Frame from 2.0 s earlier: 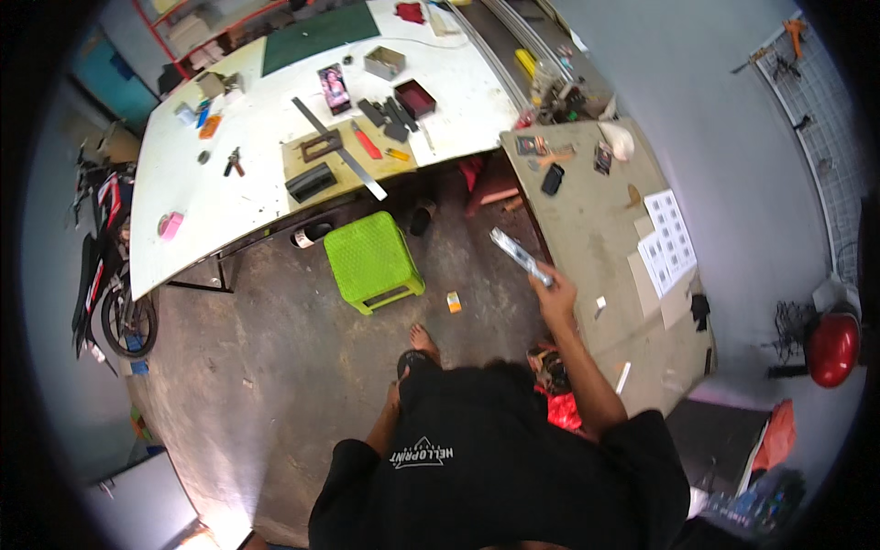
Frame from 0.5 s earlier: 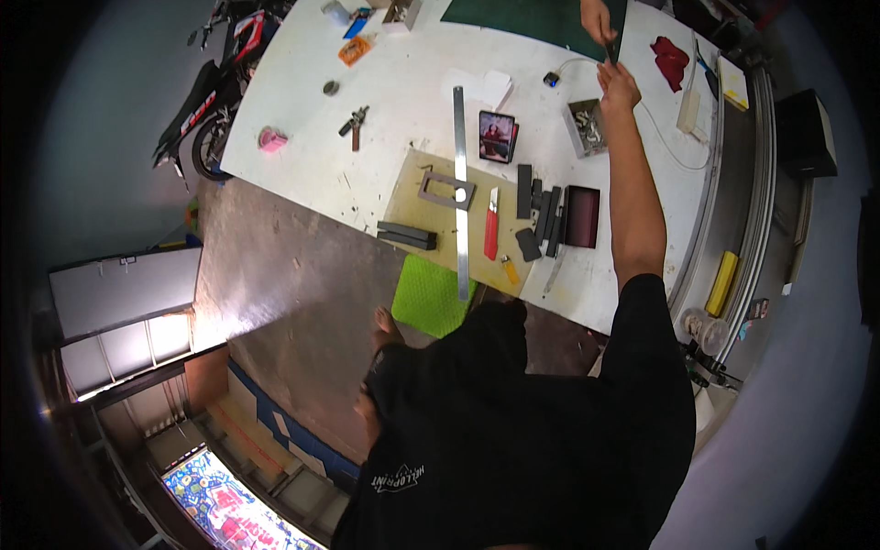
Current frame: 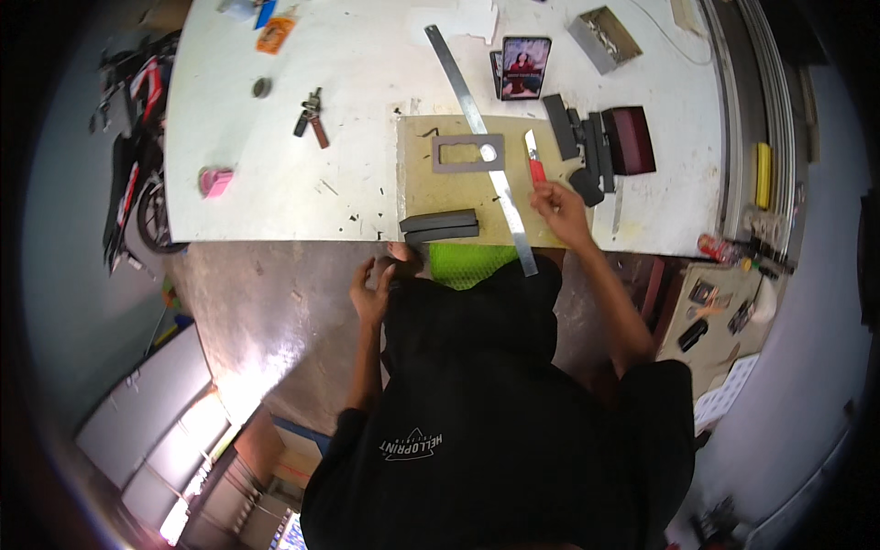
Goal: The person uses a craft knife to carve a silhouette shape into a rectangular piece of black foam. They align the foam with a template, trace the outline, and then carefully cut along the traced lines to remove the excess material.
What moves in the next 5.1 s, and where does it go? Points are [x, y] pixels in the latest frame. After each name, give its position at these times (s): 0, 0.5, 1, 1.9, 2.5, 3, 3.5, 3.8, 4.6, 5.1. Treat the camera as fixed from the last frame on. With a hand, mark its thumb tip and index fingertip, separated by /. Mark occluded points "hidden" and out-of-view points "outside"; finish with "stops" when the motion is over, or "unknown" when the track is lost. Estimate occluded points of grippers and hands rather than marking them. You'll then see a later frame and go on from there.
black foam frame with silhouette cutout: [439, 220] [443, 222] [440, 230] [437, 230] [377, 205] [406, 206] [421, 205] [420, 206] [355, 200] [355, 200]
solid black foam block: [440, 234] [445, 236] [440, 231] [437, 231] [377, 208] [406, 209] [420, 208] [420, 208] [428, 200] [443, 204]
purple-gray silhouette template: [467, 153] [467, 153] [467, 153] [467, 153] [467, 153] [476, 189] [480, 194] [480, 194] [461, 205] [441, 205]
left hand: [390, 269]/[370, 259] [414, 244]/[406, 221] [400, 235]/[398, 222] [419, 256]/[404, 216] [386, 232]/[370, 218] [415, 236]/[390, 220] [422, 243]/[384, 223] [441, 241]/[399, 219] [431, 240]/[412, 217] [440, 240]/[428, 222]
right hand: [533, 199]/[533, 191] [484, 239]/[486, 207] [479, 232]/[484, 212] [476, 208]/[479, 199] [469, 200]/[478, 182] [481, 196]/[489, 182] [490, 208]/[503, 185] [492, 212]/[506, 196] [472, 226]/[485, 212] [463, 238]/[475, 217]

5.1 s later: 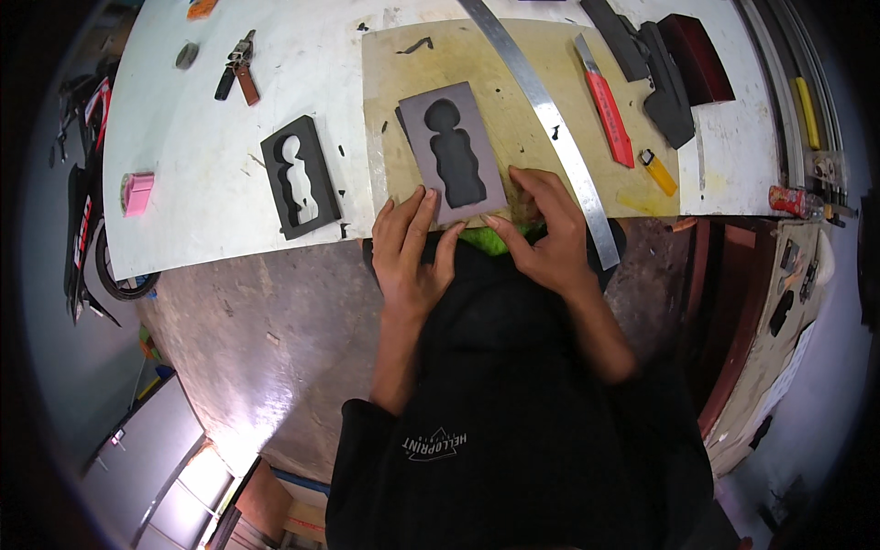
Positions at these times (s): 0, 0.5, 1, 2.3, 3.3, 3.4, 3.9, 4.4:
left hand: [454, 225]/[431, 189] [447, 219]/[436, 195] [442, 219]/[433, 196] [454, 208]/[444, 194] [423, 210]/[416, 197] [422, 212]/[412, 198] [420, 206]/[413, 197] [438, 199]/[421, 123]
right hand: [499, 211]/[517, 169] [498, 207]/[503, 169] [496, 209]/[503, 172] [509, 189]/[512, 169] [490, 190]/[495, 166] [488, 193]/[493, 166] [502, 178]/[496, 167] [499, 181]/[495, 165]

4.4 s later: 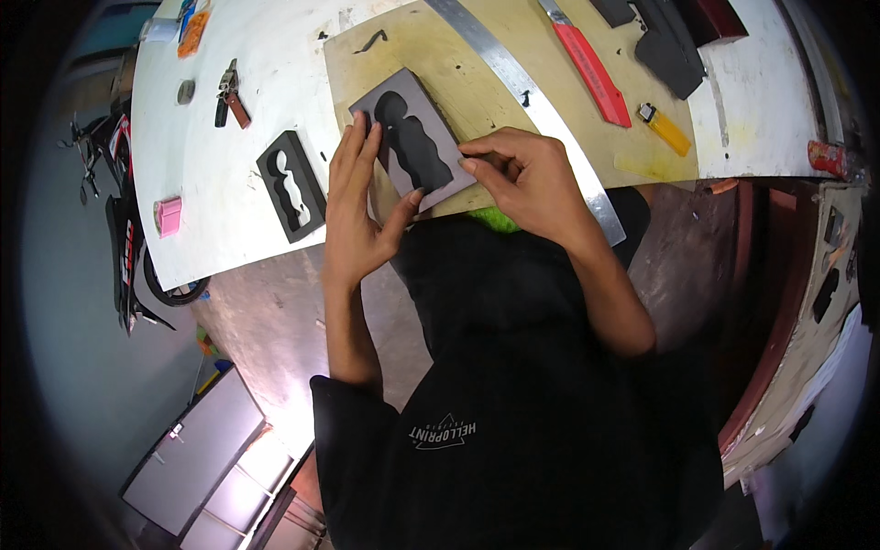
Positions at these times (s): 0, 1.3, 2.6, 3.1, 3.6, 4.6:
solid black foam block: [414, 146] [406, 144] [390, 166] stops
purple-gray silhouette template: [411, 142] [392, 135] [330, 180] stops
clear pen barrel: hidden hidden [736, 71] [765, 96] [755, 98] [537, 194]
left hand: [416, 192]/[381, 123] [451, 189]/[381, 102] [458, 188]/[381, 106] [455, 188]/[387, 99] [451, 187]/[384, 91] [518, 167]/[536, 155]
right hand: [471, 166]/[466, 150] [474, 167]/[475, 144] [762, 87]/[764, 85] [752, 98]/[750, 93] [736, 113]/[716, 109] [539, 209]/[543, 206]

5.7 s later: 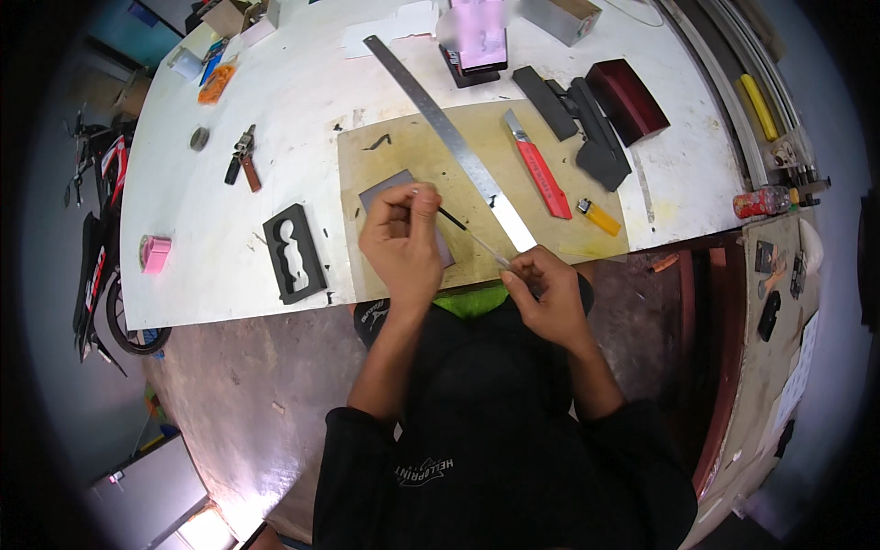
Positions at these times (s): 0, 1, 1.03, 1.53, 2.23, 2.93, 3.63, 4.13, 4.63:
purple-gray silhouette template: [392, 199] [392, 199] [392, 199] [392, 199] [392, 199] [416, 221] [406, 227] stops
clear pen barrel: [498, 257] [520, 151] [518, 145] [466, 169] stops
thin pen refill: [457, 223] [521, 160] [520, 155] [609, 121] [567, 247] [460, 254] [465, 228] [418, 241] [408, 253]
left hand: [423, 192]/[424, 191] [431, 167]/[428, 158] [440, 168]/[437, 158] [423, 199]/[406, 165] [422, 268]/[384, 198] [419, 274]/[381, 200] [430, 273]/[378, 197] [425, 276]/[382, 198] [423, 276]/[383, 199]
right hand: [507, 273]/[514, 267] [511, 151]/[521, 147] [512, 148]/[522, 143] [571, 151]/[582, 133] [550, 264]/[566, 245] [441, 270]/[453, 240] [453, 228]/[450, 219] [407, 239]/[408, 227] [396, 247]/[398, 236]

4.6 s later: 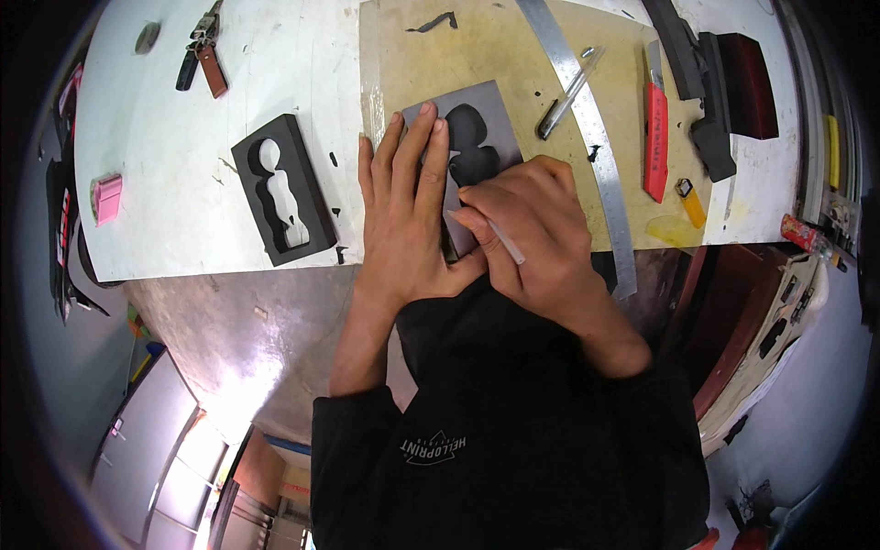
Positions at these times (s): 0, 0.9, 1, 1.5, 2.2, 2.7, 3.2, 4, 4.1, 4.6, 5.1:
thin pen refill: [488, 227] [513, 261] [521, 253] [526, 272] [524, 260] [506, 240] [531, 219] [490, 170] [493, 168] [505, 146] [493, 133]
left hand: [481, 232]/[442, 118] [494, 237]/[443, 118] [494, 237]/[443, 117] [509, 251]/[441, 119] [511, 256]/[442, 118] [503, 242]/[444, 117] stops
right hand: [467, 210]/[474, 196] [483, 244]/[489, 229] [486, 240]/[492, 226] [497, 259]/[502, 244] [498, 261]/[505, 254] [484, 251]/[493, 236] [500, 226]/[500, 223] [466, 189]/[475, 172] [466, 186]/[475, 170] [478, 162]/[482, 148] [466, 148]/[472, 136]

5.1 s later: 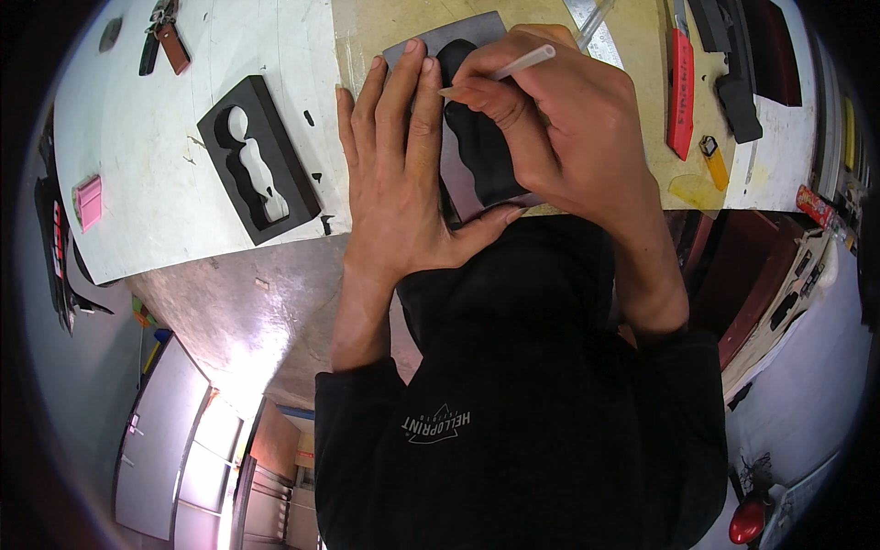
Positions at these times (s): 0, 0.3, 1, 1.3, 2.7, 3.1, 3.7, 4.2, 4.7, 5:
thin pen refill: [498, 73] [531, 101] [544, 125] [580, 135] [543, 182] [550, 194] [553, 209] [568, 230] [564, 219] [563, 194]
left hand: [515, 204]/[437, 63] [516, 201]/[437, 59] [512, 201]/[441, 58] [512, 198]/[438, 58] [503, 194]/[454, 52] stops
right hand: [465, 91]/[471, 77] [485, 104]/[489, 83] [494, 124]/[498, 104] [542, 123]/[541, 102] [517, 164]/[516, 145] [526, 181]/[527, 165] [523, 192]/[529, 180] [537, 204]/[542, 199] [526, 198]/[534, 201] [523, 183]/[541, 184]

